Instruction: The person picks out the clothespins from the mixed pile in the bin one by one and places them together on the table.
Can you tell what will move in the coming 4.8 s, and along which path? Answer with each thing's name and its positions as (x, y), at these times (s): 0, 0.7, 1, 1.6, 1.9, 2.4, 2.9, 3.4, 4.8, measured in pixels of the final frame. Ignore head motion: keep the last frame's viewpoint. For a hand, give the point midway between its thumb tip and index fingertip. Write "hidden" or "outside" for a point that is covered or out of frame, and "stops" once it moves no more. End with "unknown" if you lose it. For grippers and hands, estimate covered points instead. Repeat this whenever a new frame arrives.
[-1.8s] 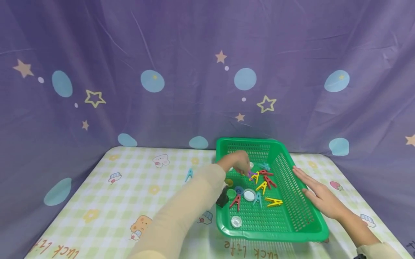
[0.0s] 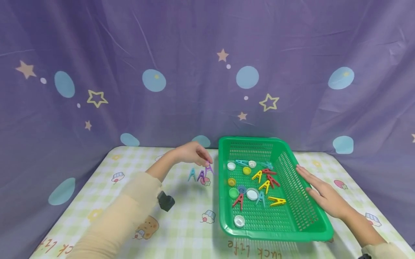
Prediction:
purple clothespin: (208, 169) (184, 176) stops
left hand: (205, 164) (180, 170) (177, 172) (181, 170) (181, 170) (181, 170) (183, 161) (204, 147) (256, 168)

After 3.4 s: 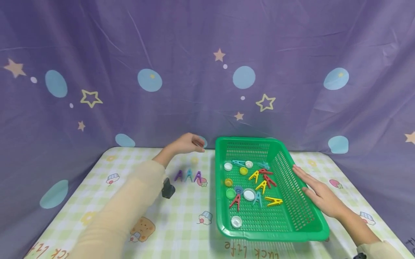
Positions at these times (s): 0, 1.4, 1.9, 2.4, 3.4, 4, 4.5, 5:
yellow clothespin: (254, 176) (254, 176) (254, 177) (254, 179) (254, 174) (245, 177) (225, 176) (200, 177)
left hand: (201, 148) (252, 168) unknown

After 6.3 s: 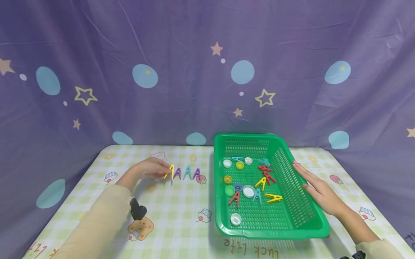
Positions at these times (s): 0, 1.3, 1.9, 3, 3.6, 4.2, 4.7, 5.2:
yellow clothespin: (261, 183) (261, 183) (261, 183) (261, 183) (261, 183) (264, 187) (266, 176) (263, 170)
left hand: (167, 170) (164, 170) (174, 153) (248, 154) (257, 173) (261, 183) (260, 173) (257, 168)

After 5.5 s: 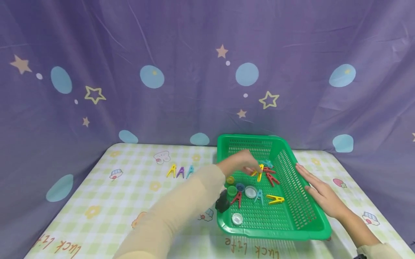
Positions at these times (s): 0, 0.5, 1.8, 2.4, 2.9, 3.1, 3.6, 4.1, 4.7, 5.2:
yellow clothespin: (259, 172) (247, 172) (214, 173) (198, 185) stops
left hand: (254, 169) (245, 172) (208, 171) (194, 184) (193, 184) (193, 184) (192, 179) (209, 164) (241, 174) (240, 191)

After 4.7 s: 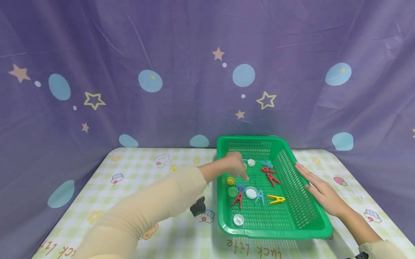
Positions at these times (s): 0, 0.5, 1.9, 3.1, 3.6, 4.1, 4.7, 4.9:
red clothespin: (238, 199) (238, 199) (247, 205) (251, 210) (251, 200) (251, 183) (222, 172) (212, 169)
left hand: (241, 175) (240, 192) (244, 199) (247, 211) (250, 204) (246, 185) (220, 171) (210, 169)

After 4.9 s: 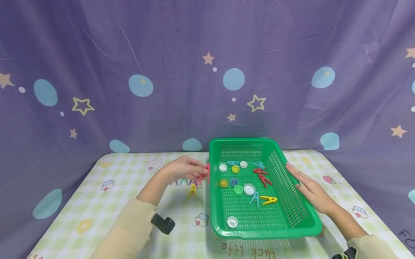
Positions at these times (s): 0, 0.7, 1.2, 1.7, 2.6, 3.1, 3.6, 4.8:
red clothespin: (205, 172) (184, 183) (182, 190) stops
light blue clothespin: (233, 163) (233, 163) (233, 163) (233, 163) (233, 163) (233, 163) (233, 163) (243, 172)
left hand: (203, 172) (180, 181) (177, 188) (177, 188) (193, 159) (228, 145) (231, 147) (236, 170)

